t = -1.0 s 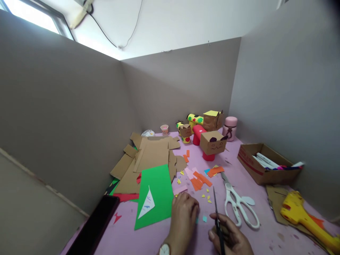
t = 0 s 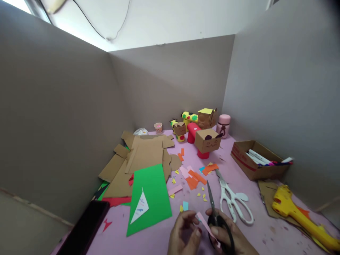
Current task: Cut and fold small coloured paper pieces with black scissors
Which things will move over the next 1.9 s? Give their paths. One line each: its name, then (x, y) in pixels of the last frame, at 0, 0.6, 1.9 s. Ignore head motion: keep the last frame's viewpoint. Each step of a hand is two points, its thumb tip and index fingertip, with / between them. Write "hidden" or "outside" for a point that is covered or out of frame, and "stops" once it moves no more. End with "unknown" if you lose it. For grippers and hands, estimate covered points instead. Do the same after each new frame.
black scissors: (214, 214) (213, 222) (223, 219)
pink paper strip: (206, 226) (204, 237) (208, 235)
left hand: (200, 232)/(197, 220) (204, 232)/(205, 236) (210, 237)/(207, 251)
right hand: (211, 229)/(206, 216) (204, 241)/(205, 225) (209, 228)/(215, 212)

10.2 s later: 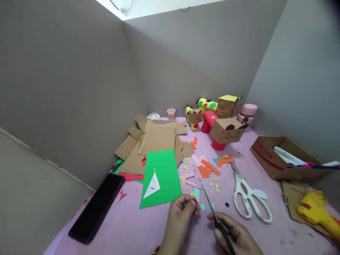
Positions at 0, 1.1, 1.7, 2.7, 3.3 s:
black scissors: (216, 220) (220, 215) (229, 205) (216, 216) (237, 209)
pink paper strip: (190, 183) (190, 183) hidden hidden (219, 214)
small pink paper cutout: (195, 201) hidden (219, 183) (229, 190) (229, 190)
left hand: (197, 200)/(197, 207) (194, 198)/(198, 204) (212, 180)/(218, 182) (192, 184)/(195, 187) (218, 214)/(219, 222)
right hand: (212, 227)/(205, 221) (213, 218)/(210, 213) (221, 209)/(217, 200) (208, 219)/(207, 210) (224, 212)/(226, 200)

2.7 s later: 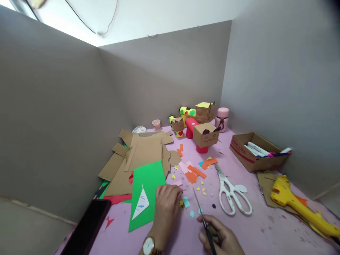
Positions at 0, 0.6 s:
black scissors: (205, 222) (220, 210)
left hand: (179, 194)/(184, 197) (204, 220)/(207, 229)
right hand: (196, 227)/(197, 219) (208, 217)/(211, 204)

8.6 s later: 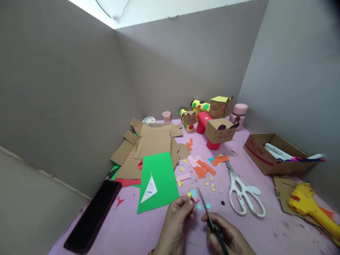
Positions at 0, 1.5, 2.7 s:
black scissors: (210, 222) (226, 211) (223, 204)
left hand: (195, 199)/(194, 205) (196, 200)/(198, 208) (226, 224)/(225, 220)
right hand: (208, 234)/(201, 226) (217, 215)/(217, 205) (218, 212)/(214, 205)

